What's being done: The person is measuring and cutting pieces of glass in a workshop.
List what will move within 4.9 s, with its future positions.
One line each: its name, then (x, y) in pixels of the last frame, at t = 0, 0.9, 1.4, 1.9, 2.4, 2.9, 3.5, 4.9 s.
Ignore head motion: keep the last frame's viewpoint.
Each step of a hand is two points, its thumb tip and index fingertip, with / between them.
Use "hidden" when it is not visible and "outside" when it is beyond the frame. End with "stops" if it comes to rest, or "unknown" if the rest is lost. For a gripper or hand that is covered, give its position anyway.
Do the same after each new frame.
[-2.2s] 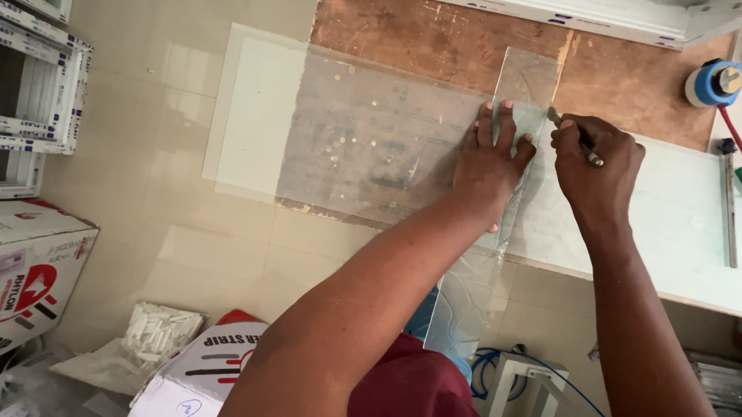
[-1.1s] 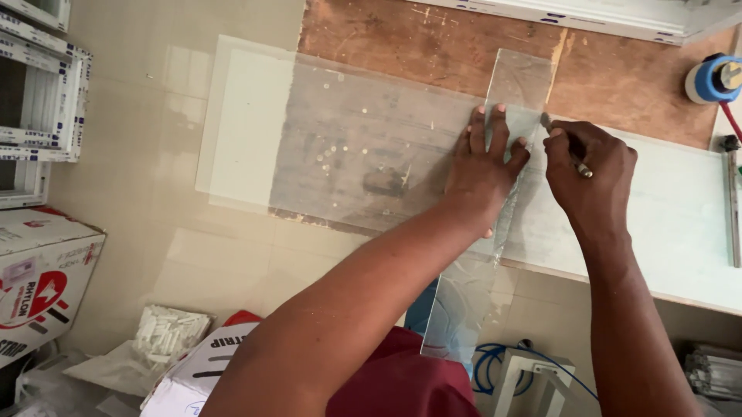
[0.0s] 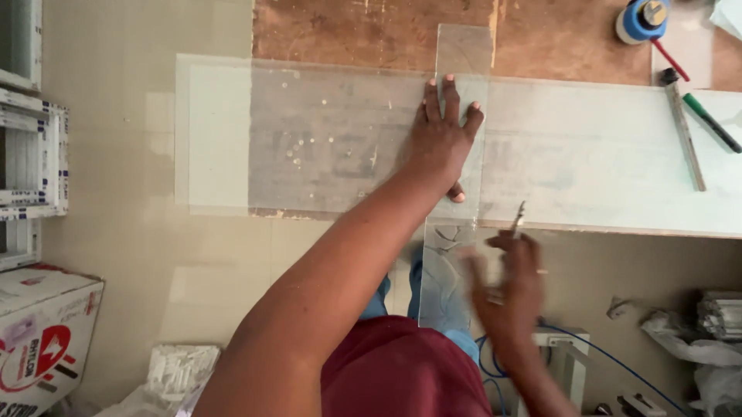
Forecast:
metal glass cutter: (514, 235) hidden hidden hidden (736, 157) (612, 148) (549, 135) (437, 132)
long patterned glass straightedge: (456, 180) outside outside outside hidden hidden hidden hidden
long frosted glass sheet: (499, 151) (499, 151) (499, 151) (499, 151) (499, 151) (490, 170) (473, 172) (387, 174)
green-capped pen: (712, 122) (712, 122) (712, 122) (712, 122) (728, 114) hidden hidden (558, 105)
clear pen with black end: (685, 130) (685, 130) (685, 130) (685, 130) (706, 98) hidden hidden (561, 97)
left hand: (451, 200)/(474, 103) (433, 192)/(418, 147) (385, 182)/(369, 153) (328, 217)/(304, 198) (231, 196)/(171, 180) (241, 156)/(222, 161) (174, 165)/(156, 166) (248, 214)/(259, 196)
right hand: (469, 258)/(495, 240) (712, 328)/outside unknown

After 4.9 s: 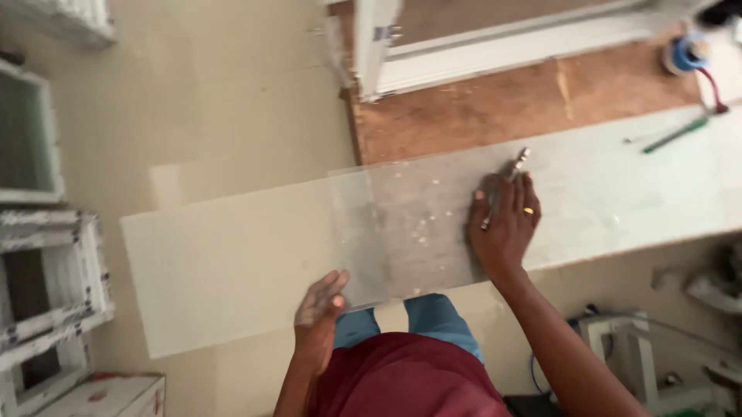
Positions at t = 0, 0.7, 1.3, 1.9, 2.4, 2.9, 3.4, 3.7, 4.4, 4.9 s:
metal glass cutter: (506, 185) (524, 183) (465, 193) (463, 195) (474, 195) (474, 183) (603, 189) (705, 195) outside (715, 169)
long frosted glass sheet: (446, 222) (450, 224) (404, 233) (526, 213) (530, 210) (521, 204) stops
rectangular frosted glass panel: hidden hidden hidden (274, 264) (232, 273) (275, 245) (396, 234) (553, 260) (620, 224) (675, 190)
left hand: (344, 297)/(338, 273) (357, 291)/(353, 268) (276, 300)/(268, 274) (271, 301)/(269, 274) (251, 317)/(245, 285) (374, 315)/(361, 273) (515, 364)/(484, 280) (429, 323)/(480, 278) (647, 257)/(631, 226) (663, 246)/(634, 208)
right hand: (486, 195)/(501, 175) (499, 191)/(512, 173) (430, 213)/(453, 184) (426, 211)/(452, 183) (434, 213)/(457, 184) (454, 178)/(450, 167) (565, 184)/(565, 189) (664, 195)/(672, 197) (720, 132)/(731, 133) (665, 194)/(695, 172)

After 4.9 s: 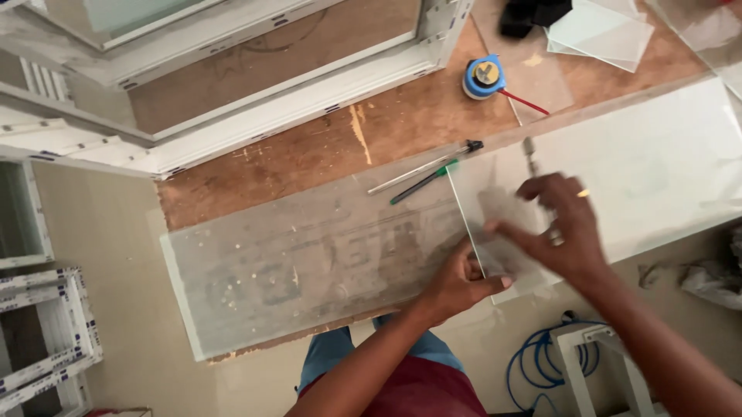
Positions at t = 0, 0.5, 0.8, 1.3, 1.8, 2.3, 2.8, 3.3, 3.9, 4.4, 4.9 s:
metal glass cutter: (541, 191) (496, 188) (509, 170) (548, 164) (584, 174) (412, 174) (395, 174) (399, 171) (400, 171) (390, 169) (375, 159)
long frosted glass sheet: (330, 257) (330, 257) (330, 257) (339, 241) (315, 256) (298, 258) (300, 257) (302, 252) (333, 247) (323, 242) (317, 245)
rectangular frosted glass panel: (609, 185) (600, 184) (585, 183) stops
short frosted glass strip: hidden hidden hidden hidden hidden hidden hidden hidden (153, 305) (86, 315) (122, 314)
left hand: (508, 281)/(497, 233) (482, 293)/(473, 258) (243, 272)/(189, 276) (217, 291)/(212, 302) (194, 299)/(192, 310) (165, 282)/(182, 298) (177, 279)/(183, 294) (173, 272)/(187, 294) (189, 275)/(201, 293) (128, 280)/(159, 293) (154, 269)/(188, 286)
right hand: (496, 224)/(522, 197) (469, 232)/(478, 199) (470, 221)/(482, 187) (492, 211)/(520, 180) (518, 200)/(552, 181) (346, 207)/(360, 183) (325, 211)/(340, 185) (329, 204)/(346, 180) (328, 202)/(347, 180) (320, 203)/(338, 176) (320, 186)/(341, 154)

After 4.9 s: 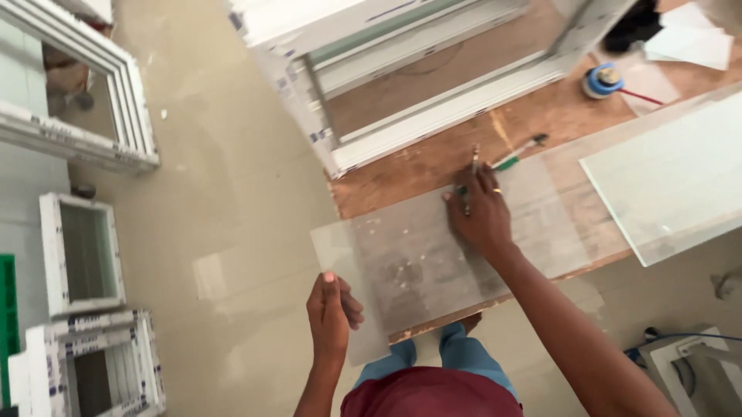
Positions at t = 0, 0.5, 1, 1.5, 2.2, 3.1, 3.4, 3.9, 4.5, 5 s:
metal glass cutter: (471, 180) (539, 144) (531, 154) stops
long frosted glass sheet: (458, 246) (423, 286) stops
rectangular frosted glass panel: (672, 176) (672, 176) (672, 176) (672, 176) (672, 176) (627, 196) (636, 196) (614, 201) (477, 276) (438, 321)
short frosted glass strip: (350, 292) (472, 253) (677, 164) outside (697, 35) outside outside outside hidden hidden
left hand: (326, 273)/(346, 291) (420, 243)/(431, 266) (580, 188)/(577, 204) outside (711, 211)/(688, 206) (645, 278)/(624, 288) (661, 278)/(636, 284) (686, 294)/(649, 290) (532, 372)/(517, 353) (425, 411)/(429, 397)
right hand: (449, 196)/(467, 167) (510, 164)/(550, 127) (624, 209)/(624, 153) outside (675, 68)/(690, 22) (701, 169)/(691, 153) (705, 160)/(695, 145) (668, 140)/(674, 138) (517, 221)/(537, 208) (466, 249)/(469, 241)

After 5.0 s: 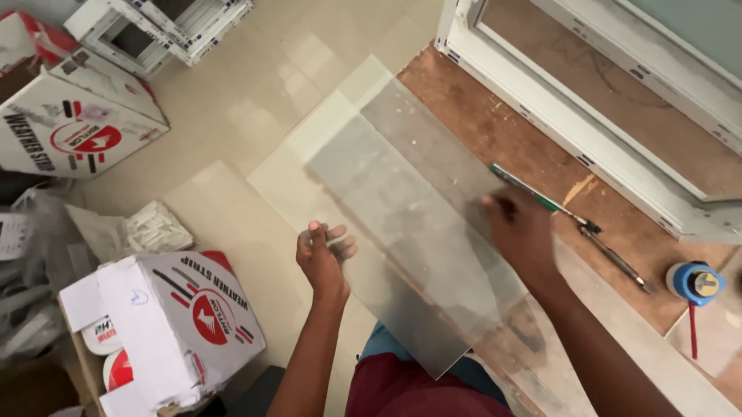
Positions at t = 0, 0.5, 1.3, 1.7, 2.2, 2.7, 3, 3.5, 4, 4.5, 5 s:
rectangular frosted glass panel: (388, 232) (394, 217) (391, 218) (402, 208) stops
left hand: (312, 223)/(324, 227) (316, 215)/(322, 218) (336, 107)/(306, 77) (341, 118)/(316, 95) stops
right hand: (483, 199)/(492, 202) (538, 288)/(551, 279) (527, 276)/(540, 271) (522, 274)/(532, 270) stops

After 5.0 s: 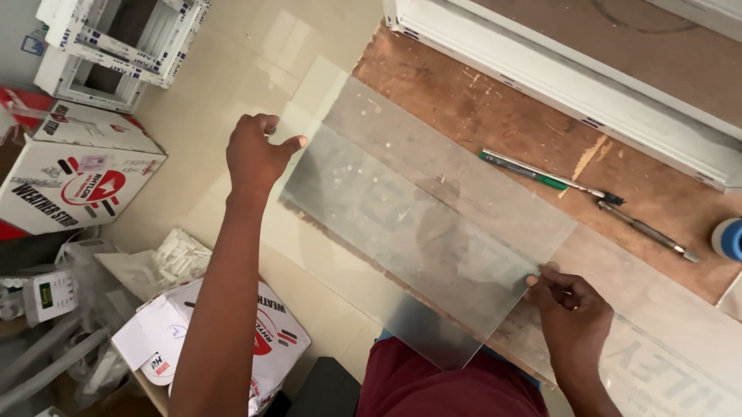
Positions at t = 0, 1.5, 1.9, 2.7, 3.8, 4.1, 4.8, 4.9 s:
left hand: (303, 143)/(274, 127) (340, 164)/(286, 127) stops

